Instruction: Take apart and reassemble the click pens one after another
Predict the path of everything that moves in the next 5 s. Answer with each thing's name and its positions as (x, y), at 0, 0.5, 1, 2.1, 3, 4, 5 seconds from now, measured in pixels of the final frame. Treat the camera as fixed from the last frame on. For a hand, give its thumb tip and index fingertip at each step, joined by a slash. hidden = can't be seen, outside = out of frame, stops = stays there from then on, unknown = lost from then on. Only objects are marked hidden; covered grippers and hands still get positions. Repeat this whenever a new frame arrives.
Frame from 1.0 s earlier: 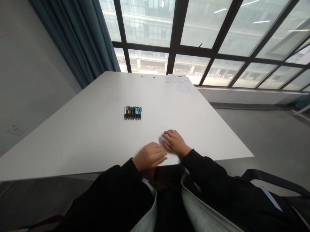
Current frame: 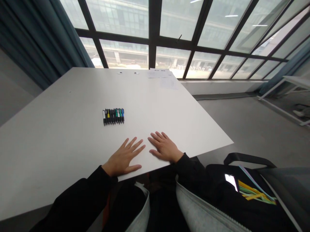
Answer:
blue click pen barrel: (123, 115) (123, 115) (123, 115) (123, 115) (124, 115) (127, 117) (133, 128)

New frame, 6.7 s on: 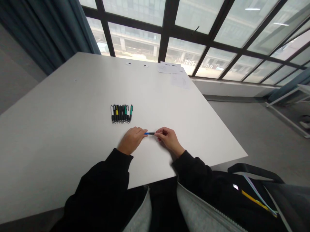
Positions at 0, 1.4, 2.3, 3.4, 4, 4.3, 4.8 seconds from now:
blue click pen barrel: (148, 133) (150, 127) (149, 128) (147, 124) (147, 124) (148, 123) (142, 122)
left hand: (147, 135)/(147, 132) (148, 130)/(146, 129) (150, 130)/(148, 129) (153, 126)/(152, 126) (152, 124)/(152, 124) (151, 124)/(154, 120) (153, 126)/(153, 124)
right hand: (155, 134)/(157, 134) (158, 125)/(158, 128) (156, 127)/(158, 129) (155, 122)/(156, 120) (155, 122)/(156, 123) (156, 122)/(157, 121) (155, 124)/(156, 123)

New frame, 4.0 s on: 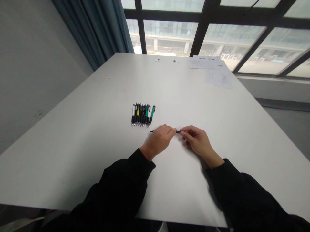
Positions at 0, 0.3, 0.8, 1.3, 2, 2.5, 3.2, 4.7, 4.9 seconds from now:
blue click pen barrel: (170, 131) (171, 131) (164, 130) (157, 128) (174, 119) (173, 119) (171, 119) hidden hidden
silver pen tip cone: (182, 132) (184, 131) (182, 133) (180, 137) (178, 143) stops
small pen spring: hidden hidden hidden hidden hidden (186, 121) (183, 139) stops
thin ink refill: hidden hidden hidden hidden hidden hidden (181, 120) (190, 125) (206, 116)
left hand: (176, 134)/(175, 133) (174, 133)/(179, 129) (177, 136)/(178, 134) (172, 128)/(172, 130) (180, 119)/(177, 120) (185, 123)/(175, 124) (179, 120)/(171, 122) (184, 127)/(174, 125) (182, 115)/(181, 113)
right hand: (181, 132)/(181, 133) (182, 133)/(183, 130) (181, 135)/(181, 133) (182, 143)/(178, 145) (182, 146)/(180, 145) (186, 124)/(187, 124) (188, 142)/(185, 142) (204, 128)/(203, 131) (213, 127)/(213, 130)

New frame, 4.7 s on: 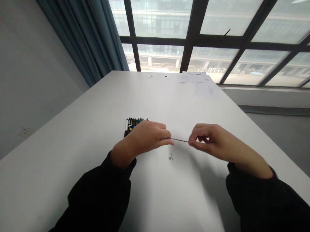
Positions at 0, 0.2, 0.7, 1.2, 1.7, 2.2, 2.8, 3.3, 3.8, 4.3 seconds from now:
blue click pen barrel: hidden hidden (160, 157) (162, 160) (164, 162) (156, 162) (176, 132) (175, 133) (176, 130) (175, 130)
thin ink refill: (180, 140) (195, 130) (181, 153) (180, 154) (180, 157) (181, 160) (195, 143) (209, 118) (202, 122) (187, 128)
left hand: (174, 143)/(165, 141) (171, 131)/(171, 129) (170, 140)/(167, 142) unknown
right hand: (192, 143)/(193, 146) (201, 140)/(203, 143) (187, 162)/(188, 160) (185, 163)/(187, 164) (187, 154)/(190, 157) (188, 157)/(183, 160) (198, 147)/(193, 145) (207, 120)/(210, 117) (196, 126)/(197, 123) (188, 131)/(189, 133)

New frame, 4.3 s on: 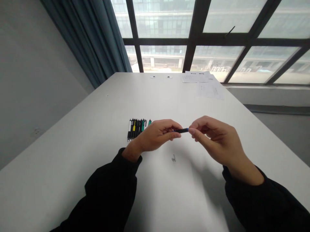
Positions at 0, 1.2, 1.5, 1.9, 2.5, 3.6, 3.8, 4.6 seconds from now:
blue click pen barrel: (178, 131) (174, 119) (176, 122) (178, 129) (179, 131) (176, 137) (176, 137) (174, 129)
small pen spring: (174, 156) (175, 157) (182, 150) (201, 132) (189, 127) (188, 124) (188, 124) hidden
thin ink refill: (190, 129) (181, 113) (184, 117) (187, 125) hidden hidden hidden hidden
left hand: (181, 135)/(182, 133) (174, 121)/(178, 124) (176, 125)/(179, 127) (179, 131)/(182, 133) (179, 134)/(182, 136) (182, 134)/(184, 136) (181, 134)/(184, 136) (178, 128)/(181, 128)
right hand: (191, 132)/(192, 134) (178, 156)/(179, 158) (184, 161)/(185, 161) (202, 126)/(205, 130) (191, 125)/(193, 126) (191, 124)/(192, 125) (191, 124)/(192, 125) (176, 158)/(177, 145)

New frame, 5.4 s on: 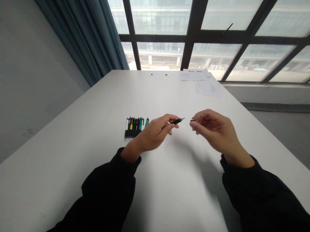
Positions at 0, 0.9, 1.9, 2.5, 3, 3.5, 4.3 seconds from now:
blue click pen barrel: (174, 122) (174, 127) (173, 129) (171, 119) (177, 119) (174, 121) (172, 128)
silver pen tip cone: (192, 121) (187, 124) hidden hidden hidden hidden hidden
left hand: (174, 126)/(180, 121) (175, 129)/(182, 126) (176, 132)/(183, 130) (174, 125)/(177, 124) (180, 131)/(176, 97) (179, 129)/(179, 103) (178, 126)/(174, 103)
right hand: (190, 125)/(192, 123) (187, 127)/(186, 127) (184, 128)/(189, 134) (179, 130)/(186, 144) (169, 147)/(169, 153) (165, 150)/(168, 153) (170, 147)/(174, 153)

